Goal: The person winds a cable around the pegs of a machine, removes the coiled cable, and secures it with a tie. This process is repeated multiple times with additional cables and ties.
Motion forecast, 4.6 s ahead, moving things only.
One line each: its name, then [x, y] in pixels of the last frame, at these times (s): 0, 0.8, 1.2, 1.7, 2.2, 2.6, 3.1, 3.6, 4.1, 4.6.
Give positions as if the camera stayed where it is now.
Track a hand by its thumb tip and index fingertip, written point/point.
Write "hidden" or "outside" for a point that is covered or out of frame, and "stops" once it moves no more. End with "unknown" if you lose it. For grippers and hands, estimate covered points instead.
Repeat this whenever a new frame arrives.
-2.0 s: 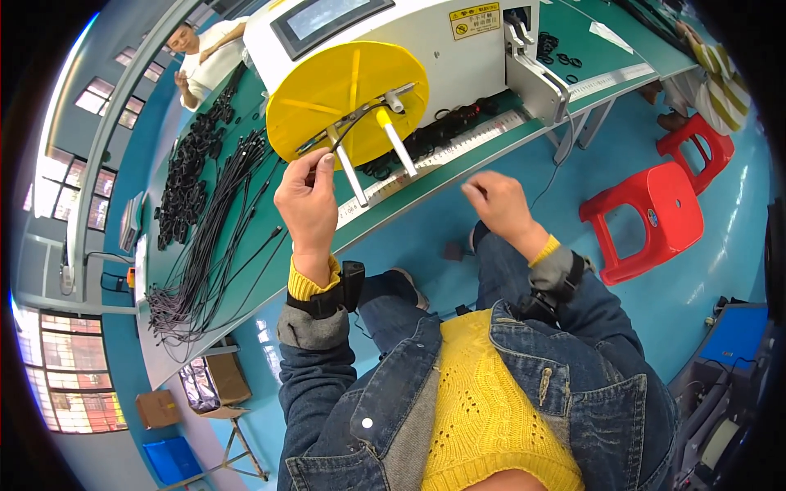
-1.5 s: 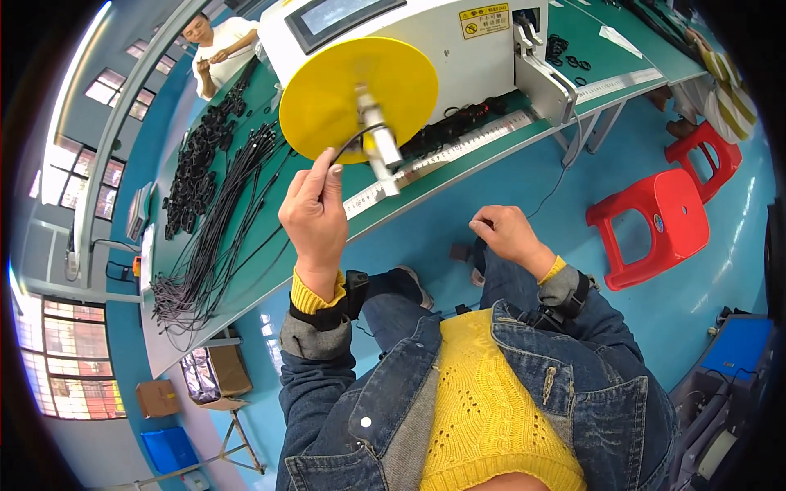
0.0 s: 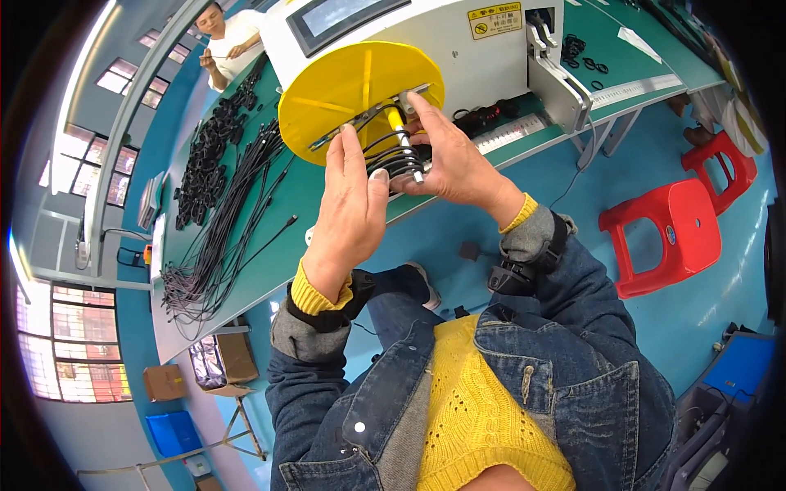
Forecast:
black cable: [393, 162] [439, 256] [435, 280] [441, 280] [427, 276] [428, 268] [418, 237] [406, 234] [421, 260] [443, 288]
black elastic tie: hidden hidden hidden hidden hidden hidden [451, 154] [431, 235] [450, 242] [443, 300]
left hand: [378, 170]/[352, 134] [432, 254]/[420, 248] [444, 265]/[457, 277] [457, 275]/[458, 285] [444, 297]/[440, 290] [445, 284]/[444, 286] [436, 241]/[439, 243] [422, 235]/[426, 238] [437, 262]/[444, 267] [449, 299]/[449, 297]
right hand: [391, 185]/[410, 95] [443, 247]/[445, 230] [441, 266]/[443, 253] [446, 271]/[449, 256] [431, 280]/[425, 269] [441, 267]/[429, 256] [440, 156]/[440, 150] [441, 237]/[437, 241] [452, 254]/[434, 237] [446, 294]/[436, 275]

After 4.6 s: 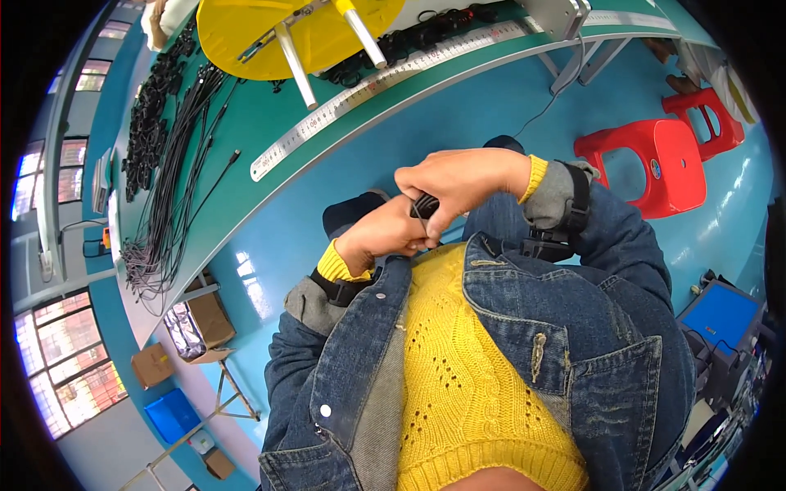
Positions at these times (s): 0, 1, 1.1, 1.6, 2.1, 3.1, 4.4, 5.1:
black cable: [424, 209] [348, 218] [337, 248] hidden hidden hidden hidden hidden
black cable: [194, 215] [194, 215] [194, 215] [194, 215] [246, 260] [228, 148] [327, 48] [344, 41]
left hand: [433, 224]/[432, 220] [351, 196]/[371, 213] [334, 217]/[352, 238] [170, 205]/[167, 199] [268, 247]/[264, 242] outside/[282, 6] [275, 75]/[261, 46] [343, 23]/outside
right hand: [429, 216]/[413, 192] [401, 194]/[416, 206] [417, 217]/[430, 222] [407, 224]/[419, 231] [407, 196]/[400, 187] outside [452, 120]/[456, 121] [377, 29]/outside

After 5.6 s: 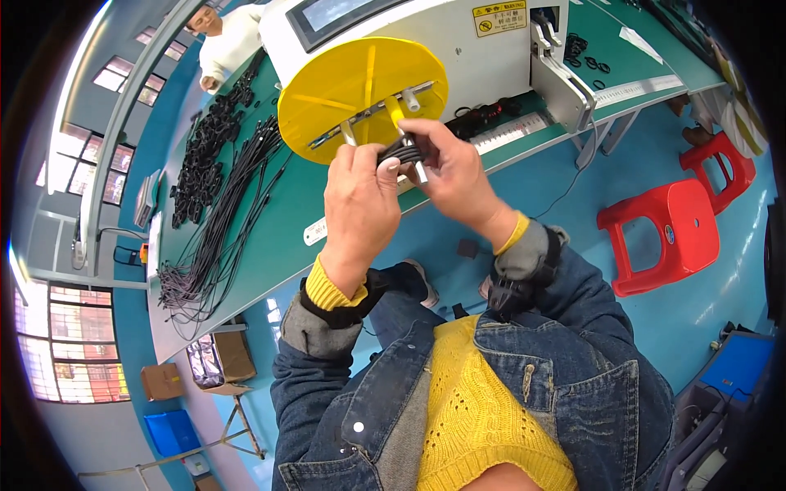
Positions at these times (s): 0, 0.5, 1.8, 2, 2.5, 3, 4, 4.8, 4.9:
black cable: [400, 153] [432, 207] [438, 282] [417, 267] [397, 245] [412, 257] [407, 289] hidden hidden
black elastic tie: hidden hidden hidden hidden [433, 177] [434, 277] hidden hidden hidden
left hand: [396, 167]/[371, 144] [433, 223]/[411, 214] [456, 292]/[454, 296] [434, 275]/[434, 281] [419, 241]/[421, 244] [427, 257]/[430, 263] [424, 294]/[413, 283] [229, 252]/[223, 249] [236, 254]/[232, 253]
right hand: [401, 180]/[411, 117] [430, 210]/[439, 186] [440, 279]/[437, 266] [433, 263]/[427, 250] [432, 182]/[436, 182] [440, 270]/[431, 274] [395, 294]/[402, 274] [422, 313]/[432, 310] [423, 310]/[432, 308]

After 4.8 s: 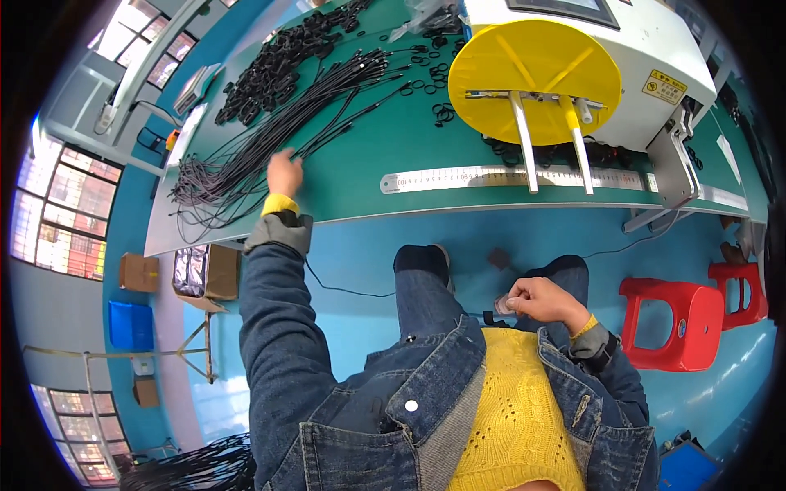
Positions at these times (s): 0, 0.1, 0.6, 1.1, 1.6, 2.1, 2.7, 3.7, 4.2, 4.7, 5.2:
black cable: hidden hidden hidden hidden [250, 204] [188, 134] [173, 133] [107, 165] [433, 275] [605, 191] [558, 101]
left hand: [296, 157]/[288, 152] [302, 163]/[296, 160] [246, 183]/[248, 181] [255, 200]/[262, 200] [243, 199]/[238, 203] [169, 131]/[174, 135] [131, 133]/[139, 136] [44, 290]/[42, 282] [436, 293]/[440, 258] [602, 203]/[610, 194] [566, 109]/[564, 103]
right hand: [510, 305]/[515, 305] [511, 303]/[516, 303] [517, 305]/[521, 305] [465, 323]/[467, 324] [437, 312]/[442, 311] [462, 301]/[469, 302] [332, 212]/[339, 196] [205, 156]/[213, 150] [453, 285]/[457, 276] [638, 211]/[649, 188] [603, 125]/[615, 138]

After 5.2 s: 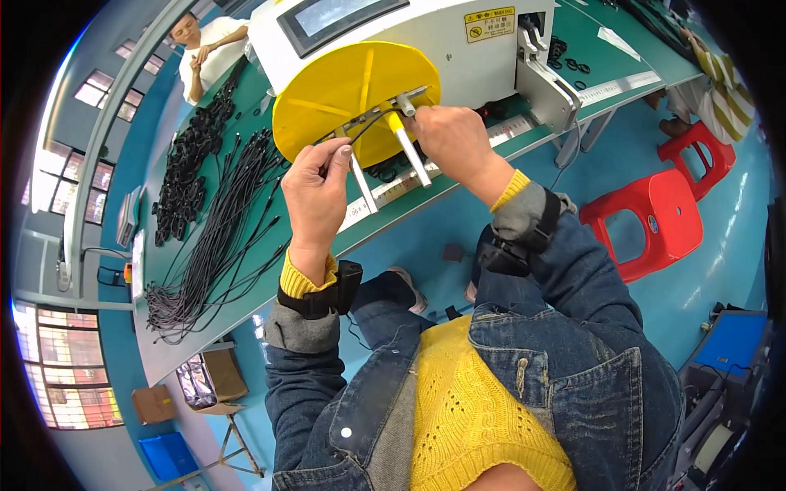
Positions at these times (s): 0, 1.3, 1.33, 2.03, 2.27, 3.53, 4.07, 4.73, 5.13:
black cable: [344, 144] [386, 160] [385, 162] [387, 155] [388, 157] [448, 263] [434, 284] [428, 277] [404, 266]
left hand: [345, 152]/[345, 145] [367, 195]/[359, 167] [369, 191]/[361, 161] [402, 186]/[374, 148] [396, 183]/[360, 139] [452, 270]/[436, 263] [455, 279]/[457, 290] [444, 288]/[443, 293] [418, 261]/[418, 262]
right hand: [407, 129]/[428, 131] [440, 226]/[450, 222] [436, 218]/[446, 214] [409, 180]/[430, 114] [409, 177]/[424, 105] [455, 259]/[457, 243] [448, 272]/[446, 259] [436, 279]/[433, 264] [407, 184]/[404, 177]

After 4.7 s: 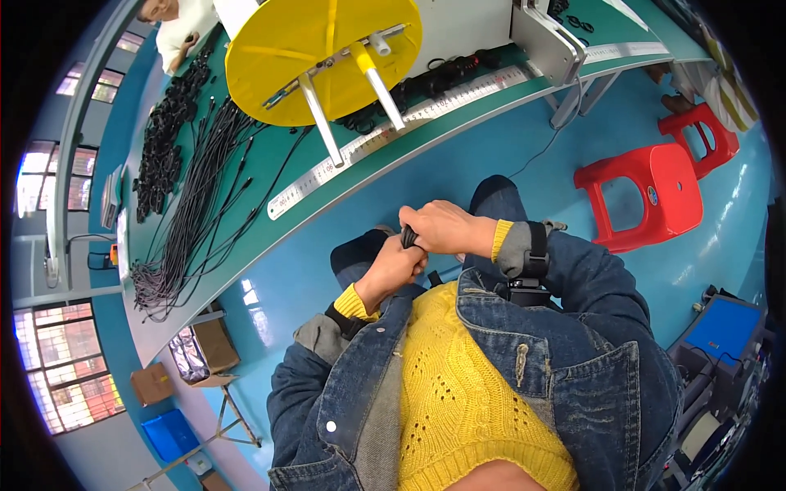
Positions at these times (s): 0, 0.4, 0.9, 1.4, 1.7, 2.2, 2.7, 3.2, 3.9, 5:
black cable: [409, 238] [381, 225] [360, 176] [376, 177] [403, 221] [420, 239] [390, 242] [386, 258] [129, 210] hidden
black elastic tie: hidden hidden hidden [408, 193] [420, 205] [430, 258] [408, 235] hidden hidden hidden
left hand: [427, 250]/[426, 256] [396, 220]/[396, 220] [380, 172]/[380, 173] [397, 173]/[399, 174] [421, 231]/[427, 231] [434, 252]/[431, 227] [379, 243]/[411, 221] [412, 274]/[407, 257] [150, 260]/[152, 253] [202, 297]/[198, 286]
right hand: [417, 240]/[414, 222] [383, 129]/[379, 123] [390, 101]/[389, 109] [419, 190]/[414, 196] [435, 204]/[415, 201] [424, 250]/[410, 232] [421, 232]/[414, 228] [366, 263]/[384, 246] [372, 307]/[385, 300] [317, 257]/[308, 241]

